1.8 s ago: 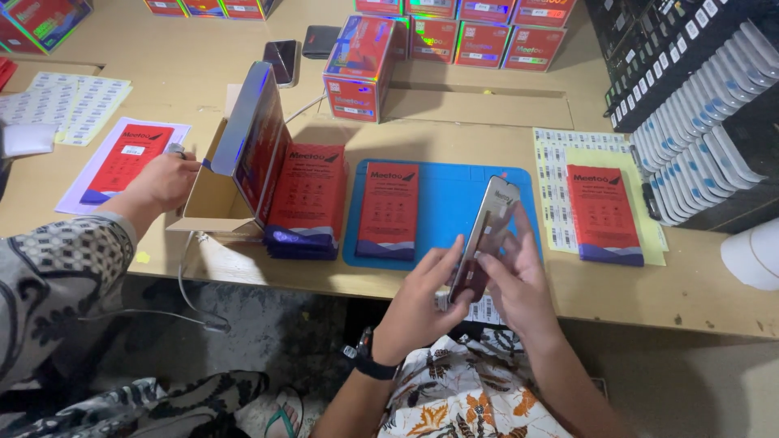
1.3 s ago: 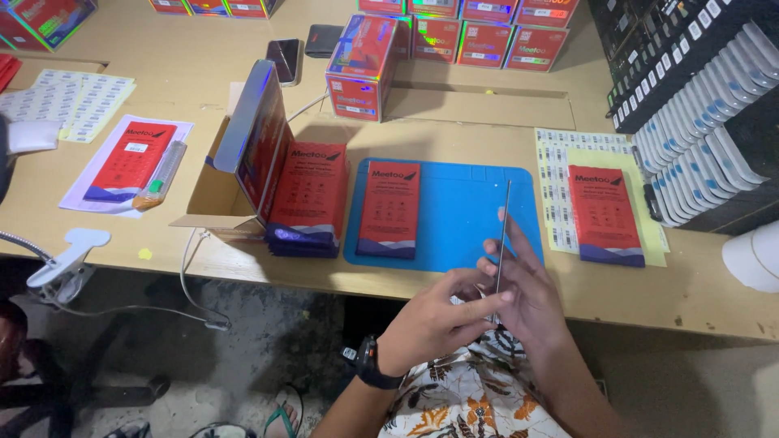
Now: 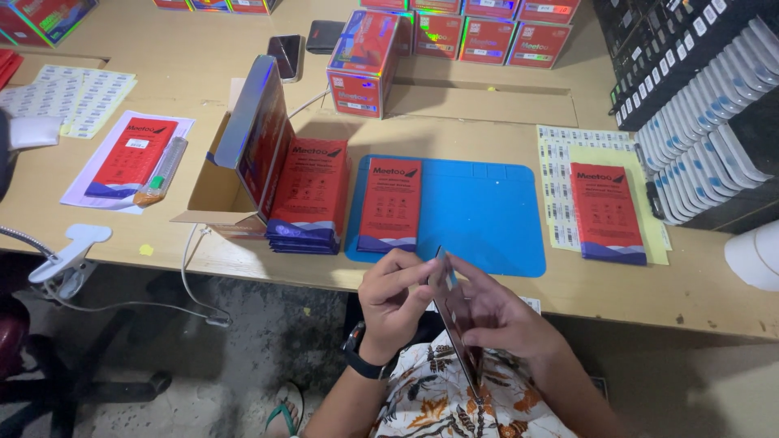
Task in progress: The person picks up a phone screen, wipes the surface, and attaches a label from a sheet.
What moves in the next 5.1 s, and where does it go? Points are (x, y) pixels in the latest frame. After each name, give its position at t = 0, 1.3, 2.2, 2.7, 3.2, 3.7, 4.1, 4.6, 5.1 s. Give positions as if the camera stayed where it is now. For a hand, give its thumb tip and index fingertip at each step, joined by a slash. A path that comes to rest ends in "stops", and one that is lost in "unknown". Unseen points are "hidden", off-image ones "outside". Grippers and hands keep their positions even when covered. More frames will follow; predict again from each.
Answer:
phone screen with black front and silver back: (458, 322) (486, 230) (478, 218) (466, 203) (476, 226) (475, 231) (478, 235) (480, 238) (481, 242)
clear printed protective film: hidden (486, 231) (478, 220) (430, 283) (480, 281) (472, 268) (471, 267) (474, 262) (481, 242)
left hand: (432, 285)/(434, 261) (432, 255)/(430, 261) (438, 270)/(438, 235) (424, 259)/(420, 233) (425, 271)/(431, 242) (417, 252)/(419, 215) (420, 251)/(422, 214) (422, 251)/(427, 215) (423, 253)/(428, 218)
right hand: (457, 346)/(444, 252) (560, 235)/(563, 226) (477, 238)/(474, 241) (440, 337)/(434, 341) (553, 292)/(553, 291) (535, 289)/(535, 289) (534, 296)/(534, 293) (541, 290)/(541, 289) (551, 269)/(551, 259)

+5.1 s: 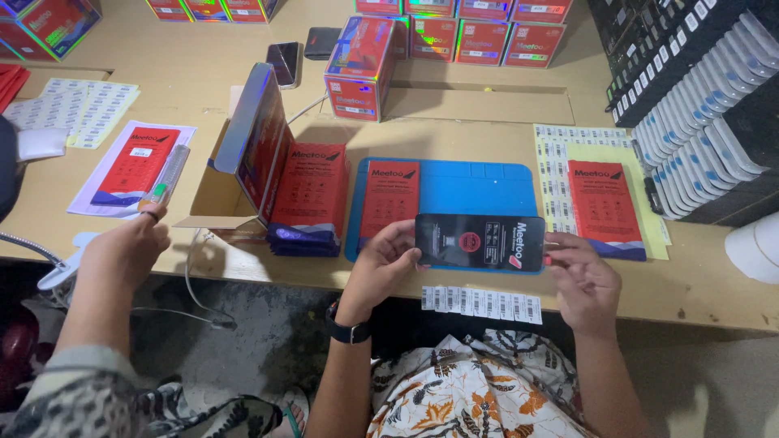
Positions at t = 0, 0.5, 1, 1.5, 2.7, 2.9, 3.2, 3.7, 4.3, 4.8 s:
phone screen with black front and silver back: (480, 242) (476, 251) (468, 259) (474, 262) (481, 271) (482, 272) (481, 269) (476, 274) (470, 240) (456, 202)
clear printed protective film: (480, 242) (476, 251) (468, 259) (474, 262) (481, 265) (481, 266) (481, 266) (476, 274) (470, 240) (456, 202)
left hand: (421, 254)/(426, 219) (418, 261)/(425, 227) (409, 271)/(432, 235) (416, 263)/(435, 244) (424, 260)/(444, 252) (422, 259)/(439, 252) (424, 258)/(441, 250) (429, 259)/(432, 275) (418, 246)/(432, 235) (425, 251)/(425, 230)
right hand: (550, 267)/(550, 258) (547, 269)/(545, 261) (536, 277)/(534, 275) (544, 272)/(542, 270) (561, 266)/(560, 267) (563, 266)/(563, 269) (559, 266)/(559, 265) (560, 271)/(563, 280) (572, 260)/(572, 265) (436, 310)/(426, 247)

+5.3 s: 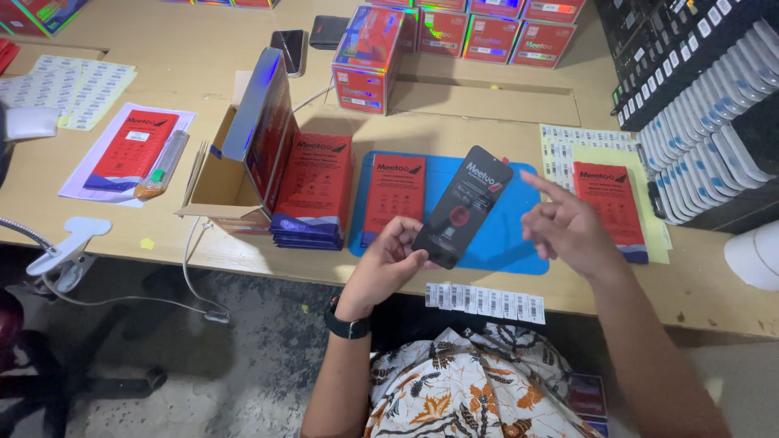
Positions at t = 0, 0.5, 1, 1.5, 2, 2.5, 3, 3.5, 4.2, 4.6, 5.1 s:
phone screen with black front and silver back: (464, 207) (452, 201) (453, 192) (470, 194) (478, 200) (476, 200) (480, 201) (507, 227) (499, 216) (478, 194) (427, 203)
clear printed protective film: (464, 207) (452, 201) (453, 192) (470, 194) (478, 200) (476, 200) (480, 201) (507, 227) (499, 216) (478, 194) hidden
left hand: (432, 254)/(433, 228) (434, 257)/(422, 228) (445, 251)/(430, 224) (460, 256)/(444, 229) (460, 259)/(449, 235) (461, 262)/(452, 238) (462, 258)/(454, 232) (467, 277)/(472, 247) (462, 268)/(463, 238) (462, 254)/(454, 219) (427, 237)/(426, 196)
right hand: (529, 218)/(526, 175) (491, 243)/(481, 222) (464, 255)/(455, 231) (472, 240)/(473, 238) (479, 235)/(472, 237) (493, 226)/(475, 240) (493, 231)/(478, 218) (542, 195)/(536, 190) (568, 186)/(526, 173) (493, 231)/(481, 222) (439, 274)/(432, 230)

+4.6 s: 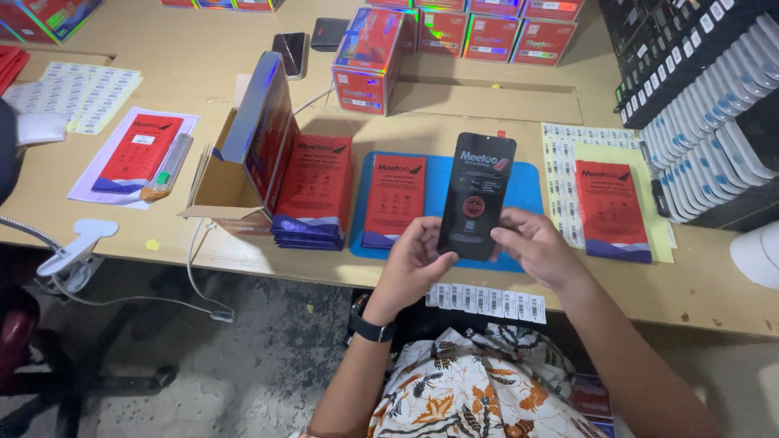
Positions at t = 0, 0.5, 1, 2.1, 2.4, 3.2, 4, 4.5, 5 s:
phone screen with black front and silver back: (476, 196) (424, 205) (408, 196) (451, 225) (460, 232) (469, 245) (450, 232) (585, 287) (575, 286)
clear printed protective film: (476, 196) hidden hidden hidden hidden hidden hidden (585, 287) (575, 286)
small white barcode label: (539, 309) (539, 309) (539, 309) (504, 271) (459, 238) (464, 246) (446, 233) hidden hidden
left hand: (460, 256)/(452, 221) (425, 239)/(424, 198) (417, 249)/(407, 197) (428, 294)/(454, 224) (420, 290)/(450, 234) (428, 300)/(471, 247) (429, 272)/(453, 241) (546, 332)/(565, 289) (535, 327)/(552, 273)
right hand: (492, 233)/(480, 223) (437, 276)/(430, 232) (554, 354)/(531, 334) (510, 275)/(538, 296) (458, 235)/(491, 260) (462, 238)/(543, 171) (501, 384)/(481, 316) (606, 340)/(566, 271) (567, 307)/(561, 281)

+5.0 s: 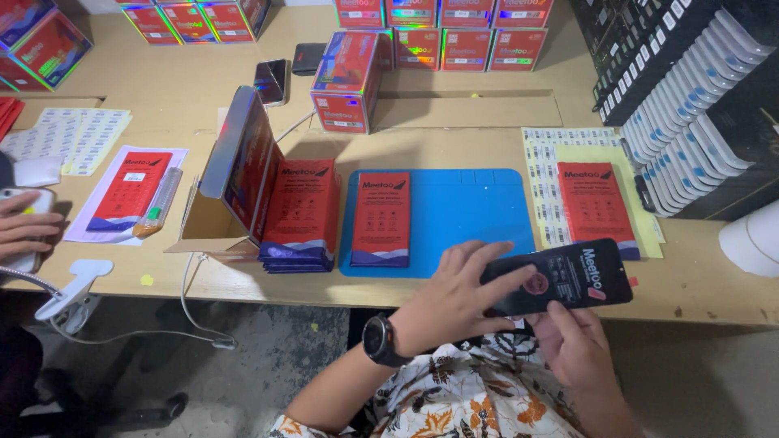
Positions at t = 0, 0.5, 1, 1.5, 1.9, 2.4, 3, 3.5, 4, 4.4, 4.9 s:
phone screen with black front and silver back: (555, 279) (616, 259) (607, 257) (603, 276) (570, 280) (530, 291) hidden hidden hidden hidden hidden
clear printed protective film: (555, 279) (616, 259) (607, 257) (603, 276) (570, 280) (530, 291) hidden hidden hidden hidden hidden
red Meetoo pouch: (381, 219) (381, 220) (414, 252) (437, 291) (465, 309) (477, 315) (511, 297) (577, 226) (592, 210) (590, 207) (599, 202)
red Meetoo pouch: (299, 209) (299, 209) (299, 209) (299, 209) (299, 209) (299, 209) (299, 209) (299, 209) (294, 210) (306, 226) (422, 231)
left hand: (515, 323)/(526, 268) (408, 251)/(396, 209) (438, 284)/(423, 223) (442, 314)/(462, 260) (481, 346)/(481, 267) (485, 351)/(470, 271) (521, 334)/(495, 249) (443, 298)/(416, 240) (319, 271)/(310, 248) (289, 271)/(294, 255) (381, 272)/(384, 247)
right hand: (552, 301)/(546, 276) (610, 277)/(629, 232) (606, 278)/(616, 234) (607, 296)/(611, 252) (563, 304)/(556, 285) (519, 330)/(511, 289) (482, 374)/(490, 317) (593, 266)/(619, 221) (601, 226)/(623, 209) (598, 220)/(625, 205) (561, 252)/(557, 239)

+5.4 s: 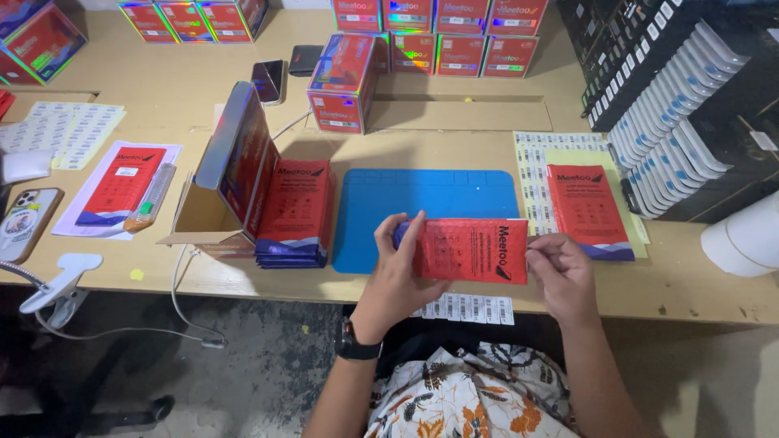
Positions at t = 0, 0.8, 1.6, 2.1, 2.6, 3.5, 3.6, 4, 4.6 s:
red Meetoo pouch: (463, 249) (466, 239) (436, 224) (397, 214) stops
phone screen with silver back and orange flex cable: hidden (532, 252) (561, 208) (539, 231) (519, 288) (432, 214) (430, 215) (423, 211) (420, 211)
left hand: (446, 285)/(424, 213) (443, 278)/(422, 213) (418, 269)/(418, 230) (436, 255)/(407, 223) (471, 314)/(515, 283) (438, 276)/(426, 217) (434, 282)/(427, 217) (427, 281)/(417, 212) (423, 255)/(413, 217)
right hand: (529, 252)/(533, 245) (543, 248)/(543, 251) (608, 230)/(599, 216) (601, 228)/(592, 212) (568, 259)/(559, 251) (457, 318)/(440, 288) (456, 321)/(439, 289) (453, 350)/(434, 319) (462, 355)/(450, 340)

